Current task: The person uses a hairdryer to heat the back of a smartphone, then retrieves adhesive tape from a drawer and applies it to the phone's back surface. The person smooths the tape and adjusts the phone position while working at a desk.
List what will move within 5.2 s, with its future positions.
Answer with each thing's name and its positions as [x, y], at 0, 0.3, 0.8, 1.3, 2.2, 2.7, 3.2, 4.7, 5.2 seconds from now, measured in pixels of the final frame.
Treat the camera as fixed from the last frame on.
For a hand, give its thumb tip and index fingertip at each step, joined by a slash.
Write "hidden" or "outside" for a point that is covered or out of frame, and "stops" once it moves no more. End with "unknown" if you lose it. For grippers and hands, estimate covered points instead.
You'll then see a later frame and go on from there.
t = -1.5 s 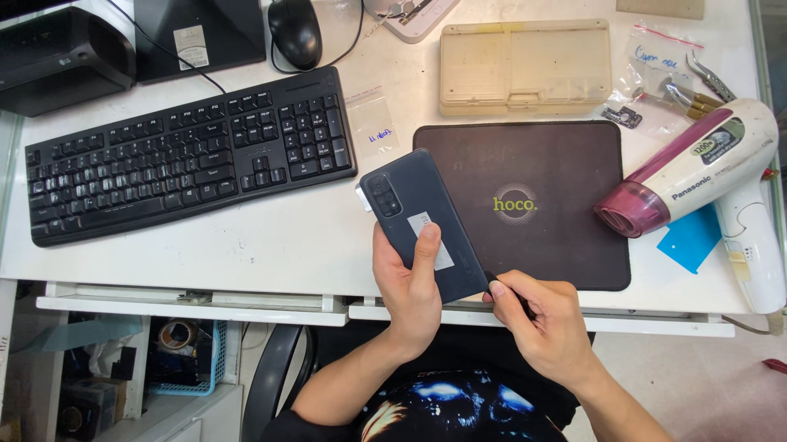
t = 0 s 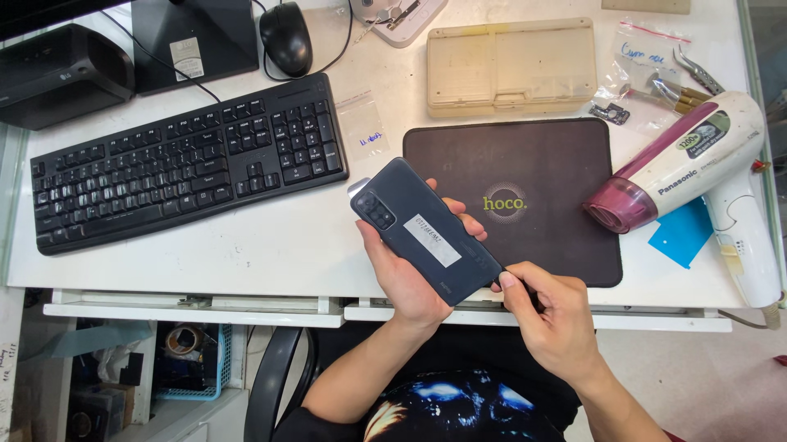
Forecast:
thin black pry tool: [507, 279] [505, 279] [500, 283] [497, 287] [488, 293] [482, 298] [479, 301] [492, 298] [483, 306]
left hand: [356, 221]/[431, 184] [352, 227]/[422, 188] [352, 227]/[421, 188] [352, 226]/[421, 189] [352, 226]/[420, 188] [353, 226]/[419, 189] [354, 226]/[420, 190] [336, 226]/[409, 191] [334, 231]/[405, 192]
right hand: [505, 280]/[496, 288] [503, 279]/[493, 287] [497, 285]/[488, 295] [491, 288]/[484, 295] [482, 296]/[472, 297] [477, 299]/[469, 304] [474, 302]/[466, 310] [491, 294]/[480, 310] [487, 293]/[472, 311]

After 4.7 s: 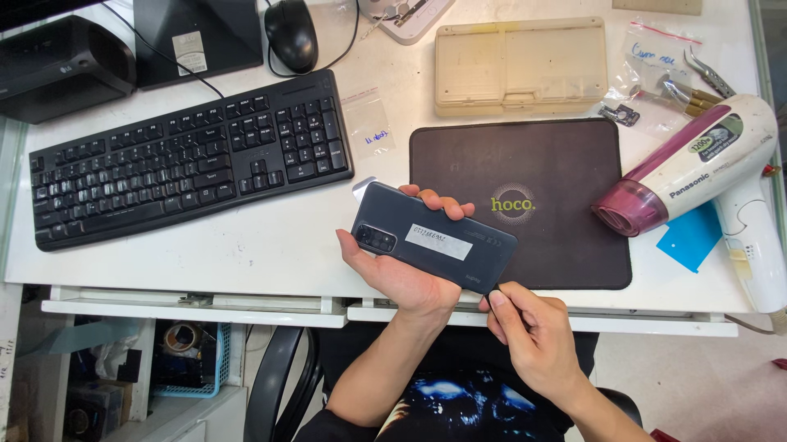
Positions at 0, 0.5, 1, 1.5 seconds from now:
left hand: [337, 229]/[411, 193] [335, 233]/[406, 193] [334, 240]/[401, 199] [332, 246]/[394, 194]
right hand: [493, 295]/[483, 310] [490, 294]/[475, 311] [490, 291]/[469, 304] [505, 299]/[498, 267]

